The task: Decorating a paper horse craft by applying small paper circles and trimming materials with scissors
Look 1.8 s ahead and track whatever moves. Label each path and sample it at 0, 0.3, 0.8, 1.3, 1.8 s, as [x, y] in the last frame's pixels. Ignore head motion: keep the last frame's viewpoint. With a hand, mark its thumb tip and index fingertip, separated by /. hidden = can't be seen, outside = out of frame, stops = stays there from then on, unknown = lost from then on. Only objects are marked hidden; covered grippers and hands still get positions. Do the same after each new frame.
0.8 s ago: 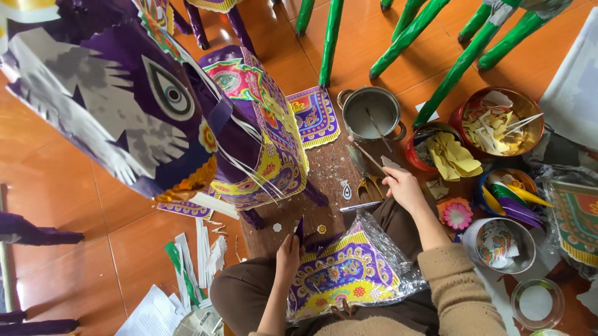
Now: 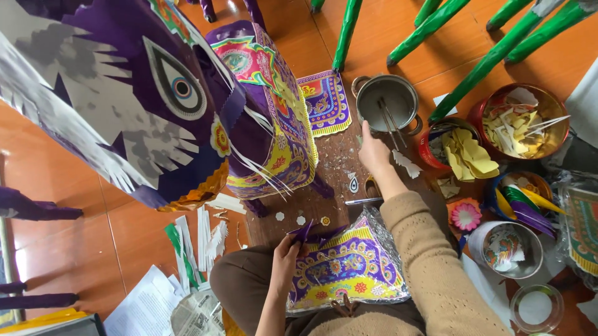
left hand: [298, 243]/[306, 242] [301, 242]/[307, 244] [300, 244]/[306, 244] [303, 244]/[305, 238] [333, 268]/[340, 264]
right hand: [365, 149]/[366, 122] [354, 139]/[359, 129] [358, 135]/[365, 118] [368, 164]/[355, 141] [341, 264]/[335, 267]

